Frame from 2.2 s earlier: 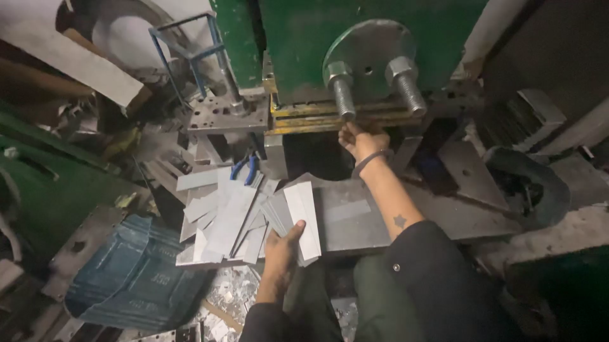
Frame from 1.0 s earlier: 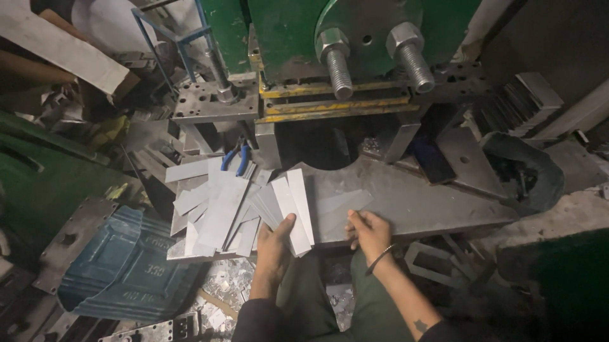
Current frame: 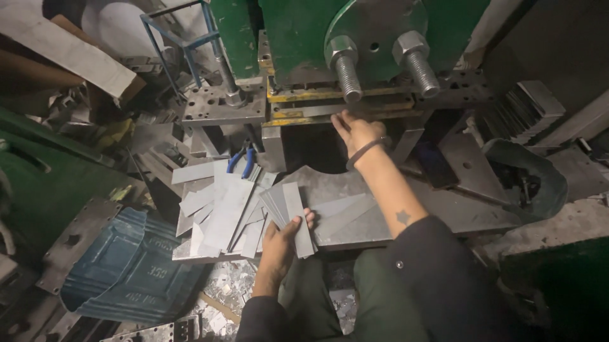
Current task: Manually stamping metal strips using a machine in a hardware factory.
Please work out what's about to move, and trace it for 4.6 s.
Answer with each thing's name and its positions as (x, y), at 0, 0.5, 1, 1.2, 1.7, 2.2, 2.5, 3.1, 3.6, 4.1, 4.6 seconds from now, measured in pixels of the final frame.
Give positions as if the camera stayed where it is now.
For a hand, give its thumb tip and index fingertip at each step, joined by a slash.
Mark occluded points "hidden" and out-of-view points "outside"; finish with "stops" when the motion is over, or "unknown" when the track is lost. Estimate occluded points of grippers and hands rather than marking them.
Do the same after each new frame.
bunch of grey metal strips: (290, 217) (289, 215) (291, 216) (291, 215) (280, 213) (293, 219) (284, 219) (287, 220) (289, 220) (286, 222) (302, 224)
grey metal strip: (335, 109) (333, 107) (335, 106) (338, 111) (345, 130) (343, 203) (343, 203) (343, 203) (343, 203) (343, 203) hidden
grey metal strip: hidden hidden hidden hidden hidden (309, 214) (342, 115) (336, 108) (342, 127) (349, 147) (354, 198)
left hand: (299, 221)/(292, 213) (298, 219)/(292, 212) (298, 221)/(292, 209) (299, 220)/(292, 207) (290, 219)/(287, 206) (310, 224)/(299, 218) (297, 215)/(289, 210) (296, 213)/(291, 209) (292, 223)/(288, 205) (290, 221)/(288, 211) (314, 223)/(298, 219)
right hand: (347, 111)/(349, 113) (344, 108)/(350, 114) (345, 108)/(351, 114) (352, 116)/(360, 114) (353, 137)/(352, 136) (311, 211)/(313, 207) (350, 123)/(354, 123) (348, 109)/(355, 116) (356, 119)/(360, 110) (359, 156)/(356, 156) (314, 212)/(314, 209)

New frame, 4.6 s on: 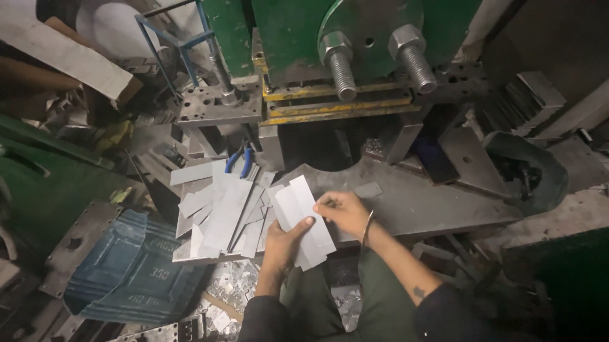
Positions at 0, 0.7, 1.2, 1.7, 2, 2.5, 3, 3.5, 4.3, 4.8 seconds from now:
bunch of grey metal strips: (304, 221) (297, 219) (293, 228) (296, 224) (296, 226) (297, 229) (297, 228) (297, 228) (298, 225) (289, 217)
grey metal strip: hidden (301, 206) (304, 208) (300, 207) (318, 188) (327, 102) (331, 102) (333, 100) (350, 152) (361, 185)
left hand: (315, 221)/(299, 217) (274, 203)/(288, 207) (310, 219)/(298, 215) (268, 201)/(289, 209) (274, 204)/(289, 210) (280, 209)/(294, 209) (282, 208)/(296, 209) (282, 208)/(294, 210) (296, 220)/(295, 208) (296, 208)/(286, 206)
right hand: (315, 209)/(315, 207) (314, 202)/(314, 193) (315, 210)/(321, 195) (309, 214)/(311, 205) (324, 189)/(333, 188) (340, 108)/(343, 109) (345, 102)/(349, 109) (347, 106)/(349, 109) (354, 115)/(354, 108) (355, 183)/(356, 194)

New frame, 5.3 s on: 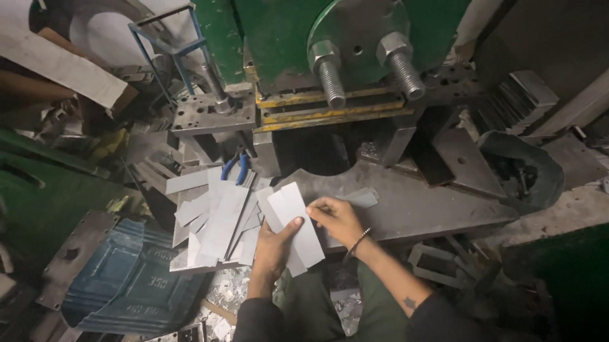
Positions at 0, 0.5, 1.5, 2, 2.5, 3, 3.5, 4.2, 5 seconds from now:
grey metal strip: (303, 222) (328, 133) (328, 107) (333, 151) (338, 200) (338, 200) (338, 200) (338, 200) hidden
grey metal strip: hidden hidden hidden hidden (306, 218) (336, 110) (328, 108) (333, 149) (339, 200)
left hand: (304, 219)/(287, 213) (289, 211)/(285, 211) (285, 219)/(285, 210) (291, 217)/(284, 212) (299, 217)/(285, 213) (289, 216)/(288, 211) (288, 217)/(288, 212) (283, 227)/(278, 207) (296, 225)/(291, 217)
right hand: (309, 210)/(309, 209) (343, 136)/(348, 136) (346, 110)/(347, 112) (342, 114)/(346, 106) (326, 206)/(328, 212) (348, 124)/(355, 126) (343, 112)/(346, 113) (351, 114)/(349, 106) (309, 218)/(308, 216)

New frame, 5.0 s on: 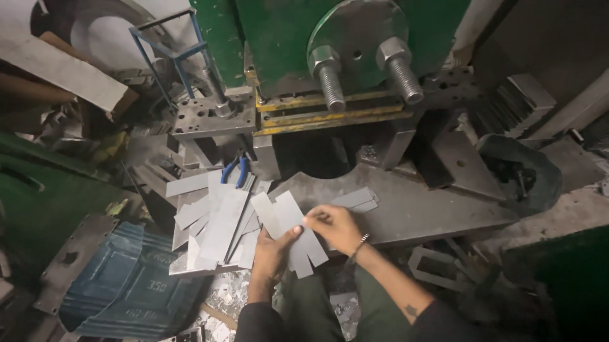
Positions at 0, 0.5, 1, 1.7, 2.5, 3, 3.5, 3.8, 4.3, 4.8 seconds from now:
black smartphone: (430, 167) (430, 167) (430, 167) (430, 167) (427, 158) (439, 169) (463, 172) (473, 173) (529, 193) (577, 201)
grey metal strip: (302, 228) (334, 118) (328, 114) (332, 157) (336, 207) stops
left hand: (296, 230)/(290, 222) (287, 223)/(288, 218) (287, 223)/(290, 219) (280, 222)/(286, 216) (276, 224)/(279, 216) stops
right hand: (308, 223)/(308, 221) (343, 130)/(346, 127) (341, 118)/(347, 118) (349, 112)/(350, 111) (413, 170)/(443, 150) (439, 191)/(455, 161) (460, 196)/(477, 169) (470, 197)/(497, 167) (518, 221)/(563, 189) (560, 233)/(566, 219)

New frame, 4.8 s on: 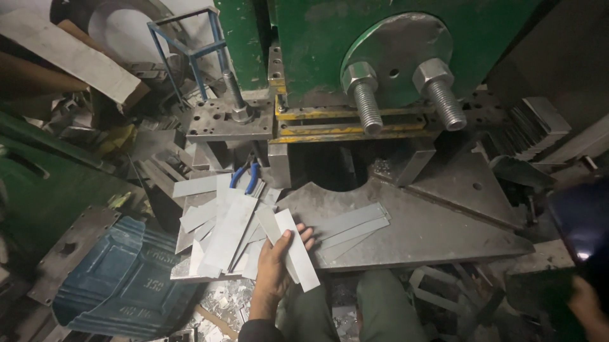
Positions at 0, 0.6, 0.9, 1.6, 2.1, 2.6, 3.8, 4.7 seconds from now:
black smartphone: (590, 233) (587, 227) (583, 221) (525, 202) (480, 187) (442, 176) (450, 185) (450, 185)
right hand: (570, 263)/(577, 250) (559, 274)/(575, 256) (562, 278)/(581, 260) unknown

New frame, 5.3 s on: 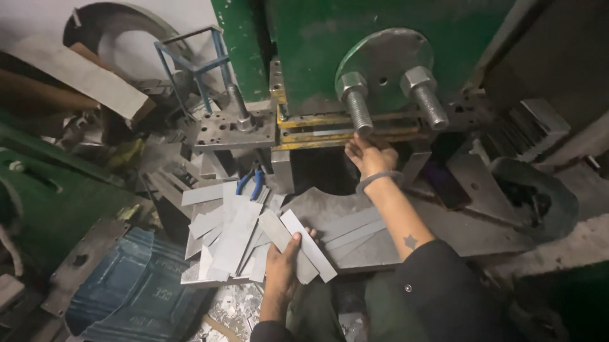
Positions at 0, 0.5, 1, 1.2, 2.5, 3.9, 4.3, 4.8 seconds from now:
grey metal strip: (344, 131) (349, 175) (355, 223) (355, 223) (355, 223) hidden hidden hidden
grey metal strip: (308, 246) (309, 243) (307, 246) (318, 253) (348, 134) (372, 231) stops
grey metal strip: hidden hidden hidden hidden hidden hidden (320, 229) (345, 134)
right hand: (359, 137)/(362, 135) (364, 136)/(364, 129) (359, 231)/(359, 238) (326, 247)/(327, 245) (361, 137)/(365, 138) (359, 232)/(357, 237) (325, 230)/(326, 229) (355, 141)/(358, 142)

